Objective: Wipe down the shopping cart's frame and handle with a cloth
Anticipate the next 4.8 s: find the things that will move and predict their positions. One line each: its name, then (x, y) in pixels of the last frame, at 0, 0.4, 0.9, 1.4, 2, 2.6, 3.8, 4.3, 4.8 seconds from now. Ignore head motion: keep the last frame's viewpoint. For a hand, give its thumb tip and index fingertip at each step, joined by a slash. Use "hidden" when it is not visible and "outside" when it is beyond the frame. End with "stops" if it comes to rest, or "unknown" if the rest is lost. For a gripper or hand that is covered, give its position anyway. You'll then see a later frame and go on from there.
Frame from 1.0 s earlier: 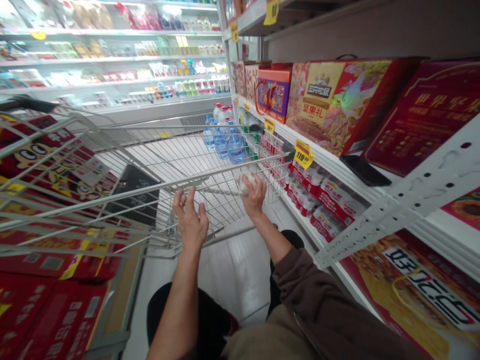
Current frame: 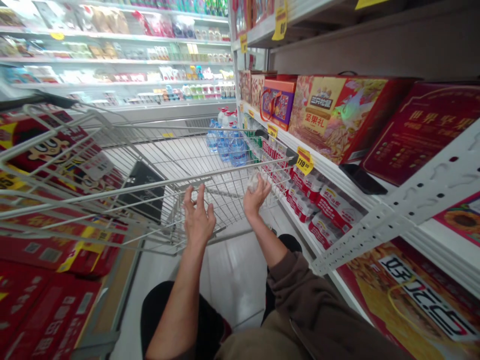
white cloth: (254, 183) (255, 182) (243, 188) (256, 182) (254, 183) (246, 179) (238, 181) (224, 185) (196, 196)
metal wire shopping cart: (173, 172) (169, 173) (166, 175) (168, 173) (170, 175) (167, 172) (162, 176) (163, 175) (157, 176)
left hand: (211, 205)/(202, 186) (210, 206)/(203, 187) (212, 206)/(204, 187) (171, 209)/(155, 192) (180, 214)/(166, 195) (188, 210)/(174, 191) (167, 215)/(153, 200) (167, 214)/(160, 197) (171, 213)/(168, 195)
right hand: (254, 190)/(255, 177) (256, 188)/(254, 177) (247, 190)/(243, 180) (260, 187)/(256, 177) (252, 187)/(249, 177) (248, 186)/(247, 174) (240, 188)/(237, 175) (223, 192)/(219, 181) (201, 196)/(197, 186)

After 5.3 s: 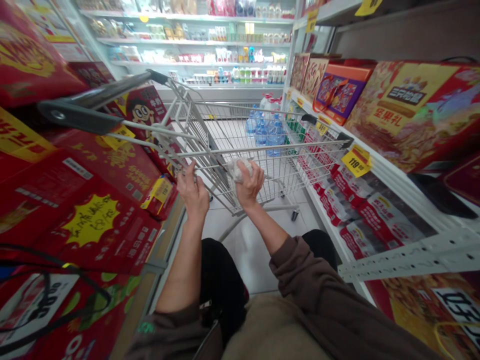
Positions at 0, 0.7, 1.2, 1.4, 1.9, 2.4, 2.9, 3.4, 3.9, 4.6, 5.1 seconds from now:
white cloth: (241, 171) (237, 180) (236, 179) (233, 172) (221, 174) (219, 187) (242, 182) (257, 182) (253, 178) (246, 194) (253, 193)
left hand: (200, 177)/(194, 162) (194, 177)/(202, 166) (204, 180)/(214, 166) (208, 180)/(222, 172) (186, 169)/(198, 160) (195, 177)/(208, 164) (222, 172)/(233, 162) (243, 163)/(246, 156) (232, 171)/(237, 163) (221, 183)/(225, 167) (225, 181)/(227, 165)
right hand: (244, 173)/(237, 163) (236, 182)/(227, 178) (237, 182)/(229, 175) (236, 178)/(227, 171) (219, 183)/(212, 175) (215, 191)/(209, 185) (240, 181)/(234, 178) (259, 185)/(252, 177) (251, 180)/(244, 176) (244, 194)/(238, 190) (253, 196)/(245, 190)

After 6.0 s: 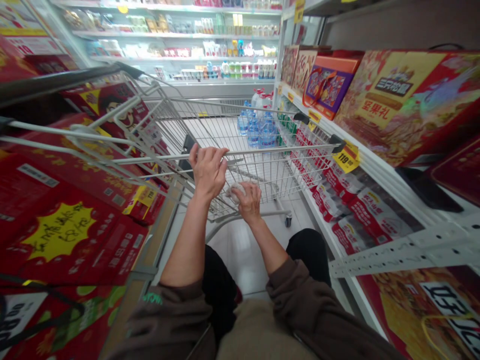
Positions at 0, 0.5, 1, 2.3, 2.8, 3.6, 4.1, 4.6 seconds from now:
white cloth: (239, 191) (249, 179) (254, 190) (272, 179) (274, 186) (285, 173) (283, 183) (298, 174)
metal wire shopping cart: (213, 149) (214, 152) (213, 151) (223, 154) (229, 153) (231, 152) (232, 153) (237, 153)
left hand: (225, 159)/(229, 152) (232, 181)/(235, 168) (232, 176)/(236, 165) (261, 175)/(262, 165) (262, 172)/(263, 164) (266, 170)/(264, 163) (269, 173)/(265, 163) (292, 169)/(292, 160)
right hand: (239, 195)/(231, 190) (250, 182)/(241, 176) (254, 194)/(246, 189) (272, 180)/(265, 176) (274, 187)/(267, 183) (288, 177)/(278, 172) (287, 188)/(277, 182) (300, 178)/(292, 172)

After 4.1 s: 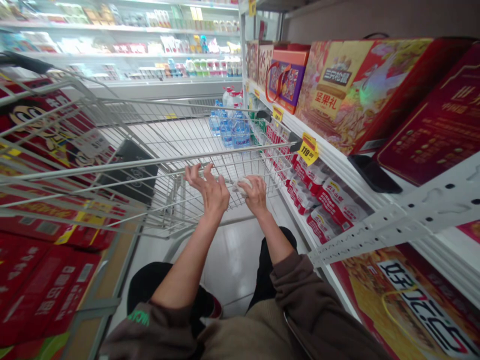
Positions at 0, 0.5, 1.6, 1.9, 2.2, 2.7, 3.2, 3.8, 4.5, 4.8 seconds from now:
white cloth: (245, 185) (259, 174) (273, 174) (274, 178) (281, 167) (279, 174) (277, 175) (282, 174) (294, 168) (291, 172)
metal wire shopping cart: (169, 159) (176, 158) (194, 155) (197, 155) (201, 154) (205, 153) stops
left hand: (220, 177)/(215, 166) (245, 170)/(247, 160) (262, 172)/(262, 158) (261, 173)/(262, 158) (265, 166)/(267, 161) (267, 169)/(269, 153) (264, 168)/(266, 156) (262, 171)/(264, 157) (261, 174)/(259, 158) (260, 175)/(259, 158)
right hand: (249, 189)/(238, 185) (261, 177)/(252, 172) (275, 177)/(266, 172) (278, 181)/(268, 174) (282, 173)/(274, 164) (283, 179)/(275, 170) (280, 177)/(272, 171) (283, 178)/(275, 172) (296, 174)/(290, 162) (293, 179)/(289, 165)

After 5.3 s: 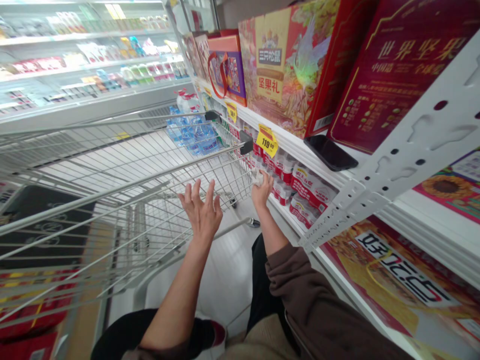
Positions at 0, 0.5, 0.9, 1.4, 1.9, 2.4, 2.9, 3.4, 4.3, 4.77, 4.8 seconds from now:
white cloth: (257, 179) (255, 175) (249, 181) (256, 177) (256, 176) (235, 182) (237, 187) (226, 193) (218, 199) (233, 189) (235, 189)
metal wire shopping cart: (126, 187) (123, 191) (124, 189) (125, 190) (120, 191) (116, 193) (113, 194) (112, 195) (112, 194) (108, 196) (107, 197)
left hand: (218, 197)/(213, 183) (202, 207)/(197, 193) (201, 207)/(198, 193) (202, 207)/(200, 193) (199, 209)/(200, 200) (204, 211)/(205, 202) (204, 210)/(205, 203) (202, 211)/(206, 202) (195, 217)/(191, 204) (187, 219)/(186, 207) (184, 220)/(182, 208)
right hand: (258, 185)/(259, 171) (256, 184)/(257, 168) (253, 188)/(246, 173) (255, 186)/(251, 172) (256, 182)/(262, 168) (238, 193)/(235, 174) (241, 195)/(234, 177) (233, 200)/(222, 186) (229, 200)/(216, 189) (236, 198)/(226, 183) (238, 197)/(228, 181)

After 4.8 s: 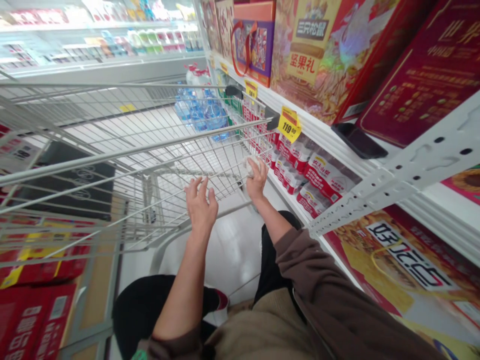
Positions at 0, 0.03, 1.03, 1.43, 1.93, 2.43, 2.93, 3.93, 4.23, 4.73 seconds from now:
white cloth: (251, 168) (253, 168) (230, 180) (238, 178) (227, 183) (237, 171) (237, 171) (227, 172) (202, 192) (211, 181)
metal wire shopping cart: (140, 156) (140, 156) (135, 159) (134, 159) (132, 159) (126, 161) (128, 162) (117, 163) (114, 165) (105, 164)
left hand: (210, 190)/(208, 178) (208, 190)/(205, 179) (207, 194)/(201, 179) (209, 194)/(201, 179) (209, 195)/(201, 179) (180, 204)/(171, 191) (187, 203)/(176, 189) (167, 208)/(163, 195) (163, 213)/(163, 199) (170, 211)/(168, 194)
right hand: (253, 177)/(245, 161) (255, 177)/(248, 160) (237, 179)/(225, 172) (242, 179)/(232, 168) (234, 181)/(222, 172) (242, 179)/(235, 165) (240, 174)/(234, 165) (232, 178)/(224, 165) (205, 193)/(194, 189) (213, 186)/(205, 176)

